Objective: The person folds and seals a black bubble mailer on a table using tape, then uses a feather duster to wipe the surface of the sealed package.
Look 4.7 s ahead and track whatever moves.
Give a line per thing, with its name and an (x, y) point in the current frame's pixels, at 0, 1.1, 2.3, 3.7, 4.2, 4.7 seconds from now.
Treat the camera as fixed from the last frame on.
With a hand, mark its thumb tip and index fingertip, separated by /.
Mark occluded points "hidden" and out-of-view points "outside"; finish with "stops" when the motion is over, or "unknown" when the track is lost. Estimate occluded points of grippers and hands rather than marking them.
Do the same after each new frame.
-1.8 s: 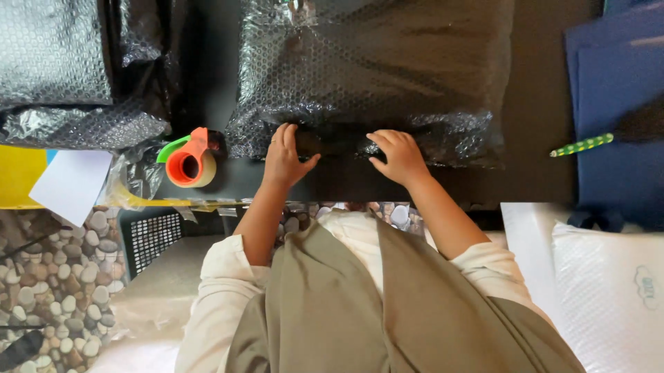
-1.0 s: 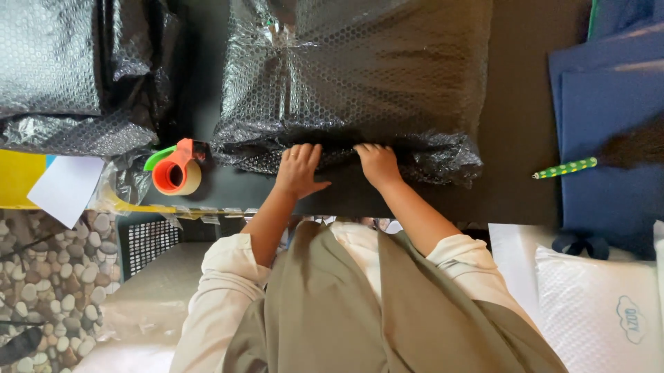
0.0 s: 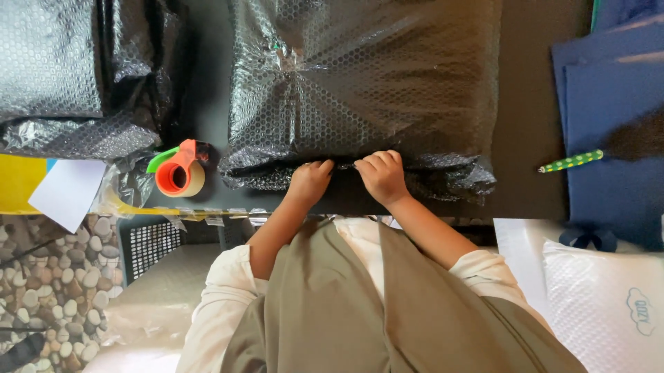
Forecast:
strip of clear tape: hidden hidden hidden hidden (181, 224) (167, 231)
left hand: (329, 173)/(328, 168) (348, 150)/(342, 137) (346, 152)/(342, 140) (181, 199)/(173, 196) (177, 229)/(195, 233) (162, 236)/(163, 240)
right hand: (357, 162)/(357, 164) (358, 151)/(367, 152) (412, 156)/(424, 156) (377, 173)/(360, 147) stops

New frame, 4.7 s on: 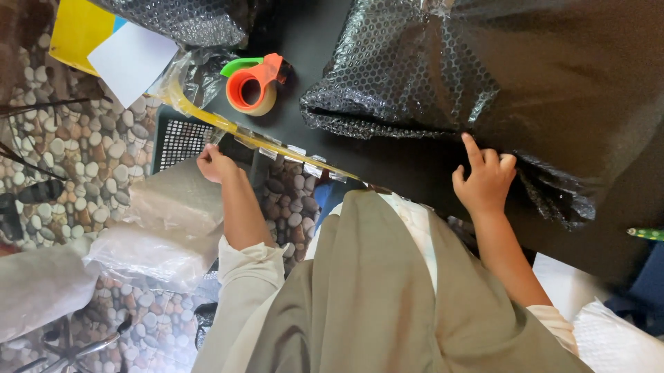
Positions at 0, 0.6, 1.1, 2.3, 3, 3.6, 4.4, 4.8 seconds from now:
black bubble-wrapped package: (493, 83) (493, 90) (505, 84) (499, 81) (501, 82) (500, 81) (489, 79) (506, 74)
strip of clear tape: (215, 140) (309, 151) (453, 153) (456, 131) (455, 130) (459, 126) stops
left hand: (209, 143)/(208, 147) (295, 151)/(292, 149) (461, 142)/(459, 138) (461, 139)/(461, 115) (468, 112)/(466, 97) (468, 110)/(469, 96) (308, 116)/(288, 108) (312, 112)/(304, 107)
right hand: (464, 169)/(465, 137) (465, 170)/(460, 139) (474, 173)/(465, 141) (463, 181)/(453, 149) (461, 179)/(455, 149) (462, 177)/(451, 148) (410, 171)/(404, 156) (351, 143)/(339, 112)

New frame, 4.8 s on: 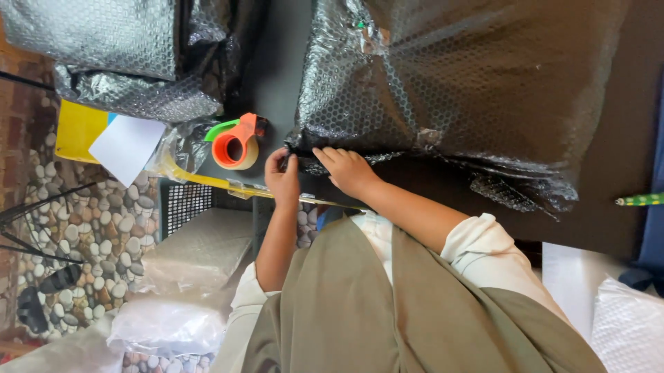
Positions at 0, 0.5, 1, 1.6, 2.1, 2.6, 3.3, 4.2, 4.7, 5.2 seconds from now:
black bubble-wrapped package: (456, 85) (455, 84) (453, 85) (454, 82) (452, 89) (435, 96) (439, 101) (448, 92) (447, 84) (453, 81)
strip of clear tape: (239, 190) (239, 190) (239, 190) (239, 190) (239, 190) (231, 186) (228, 199) (207, 221) (309, 158) (317, 138)
left hand: (293, 155)/(285, 152) (327, 179)/(325, 142) (318, 152)/(318, 141) (316, 136)/(296, 120) (317, 133)/(300, 119) (229, 184)/(228, 173) (224, 199)/(222, 206) (192, 236)/(190, 240) (299, 156)/(293, 146) (309, 134)/(300, 122)
right hand: (334, 175)/(316, 151) (324, 176)/(329, 178) (316, 138)/(316, 142) (319, 129)/(321, 125) (337, 137)/(320, 131) (339, 143)/(326, 132) (343, 145)/(329, 133) (341, 140)/(327, 133) (342, 142)/(328, 132) (326, 150)/(326, 131)

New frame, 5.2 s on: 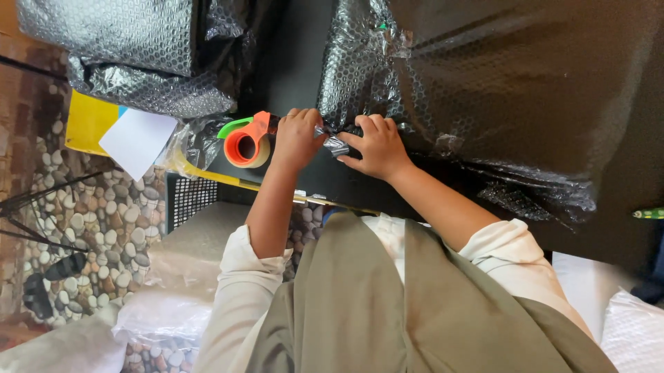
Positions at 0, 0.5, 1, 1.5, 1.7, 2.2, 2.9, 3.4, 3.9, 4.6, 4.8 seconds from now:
black bubble-wrapped package: (479, 93) (480, 94) (484, 88) (488, 94) (491, 95) (505, 94) (505, 94) (493, 66) (506, 63) (539, 63) (539, 61)
strip of clear tape: (334, 143) (333, 136) (335, 137) (334, 136) (342, 132) (342, 132) hidden hidden hidden hidden hidden
left hand: (324, 138)/(317, 126) (329, 124)/(317, 122) (337, 141)/(324, 137) (338, 144)/(325, 126) (339, 145)/(326, 117) (335, 149)/(324, 112) (414, 161)/(427, 144) (466, 207)/(516, 188) (487, 195)/(493, 198) (544, 181)/(541, 182) (543, 177)/(538, 177)
right hand: (342, 155)/(343, 136) (349, 137)/(341, 133) (350, 133)/(340, 130) (358, 147)/(346, 131) (398, 148)/(393, 130) (610, 173)/(648, 159) (570, 208)/(583, 204) (524, 211)/(538, 206) (519, 213)/(525, 179) (526, 191)/(533, 185) (536, 187)/(541, 189)

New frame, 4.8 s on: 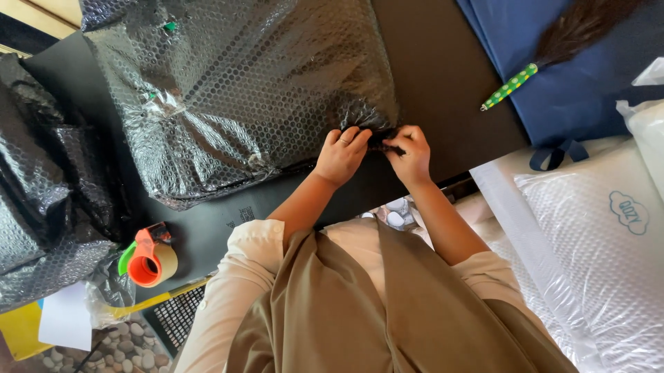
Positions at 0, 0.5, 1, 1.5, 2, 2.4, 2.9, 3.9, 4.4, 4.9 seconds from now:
black bubble-wrapped package: (244, 85) (243, 87) (249, 110) (266, 118) (267, 121) (270, 125) (278, 135) (253, 113) (254, 101) (255, 96)
strip of clear tape: hidden hidden hidden (196, 283) (202, 281) (194, 291) (209, 321) (374, 150) (371, 138) (366, 135)
left hand: (366, 140)/(365, 142) (369, 143)/(363, 134) (197, 194)/(196, 194) (181, 312)/(175, 315) (194, 281)/(191, 276) (191, 291)/(196, 300) (202, 324)/(208, 332) (366, 152)/(360, 149) (358, 133)/(356, 139) (358, 140)/(355, 133)
right hand: (385, 142)/(387, 142) (378, 135)/(404, 100) (377, 131)/(395, 103) (383, 125)/(397, 103) (382, 126)/(397, 103) (384, 124)/(395, 103) (384, 120)/(393, 101) (379, 134)/(394, 104) (381, 128)/(394, 104) (374, 144)/(393, 106)

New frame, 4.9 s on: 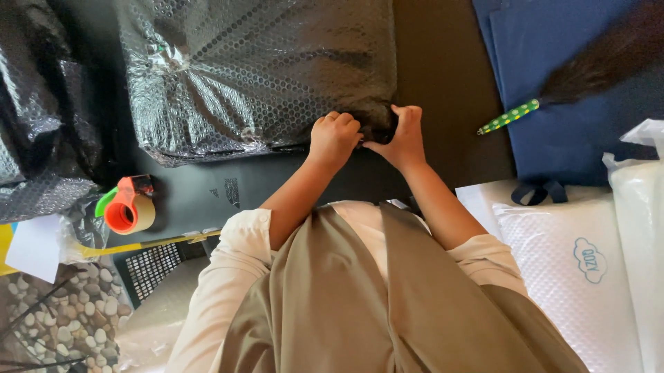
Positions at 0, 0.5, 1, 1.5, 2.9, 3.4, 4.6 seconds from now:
black bubble-wrapped package: (261, 73) (261, 69) (262, 71) (264, 67) (269, 42) (258, 43) (226, 80)
green bag handle: hidden hidden hidden hidden (362, 119) (325, 149) (348, 89)
left hand: (354, 137)/(352, 130) (344, 143)/(341, 100) (306, 149)/(296, 112) (275, 141)/(279, 143) (219, 121)/(179, 120) (301, 140)/(307, 107) (262, 170)/(256, 163)
right hand: (367, 145)/(393, 112) (363, 146)/(395, 108) (385, 122)/(411, 95) (361, 64)/(365, 29) (269, 180)/(274, 174) (340, 163)/(336, 147) (291, 68)/(290, 60)

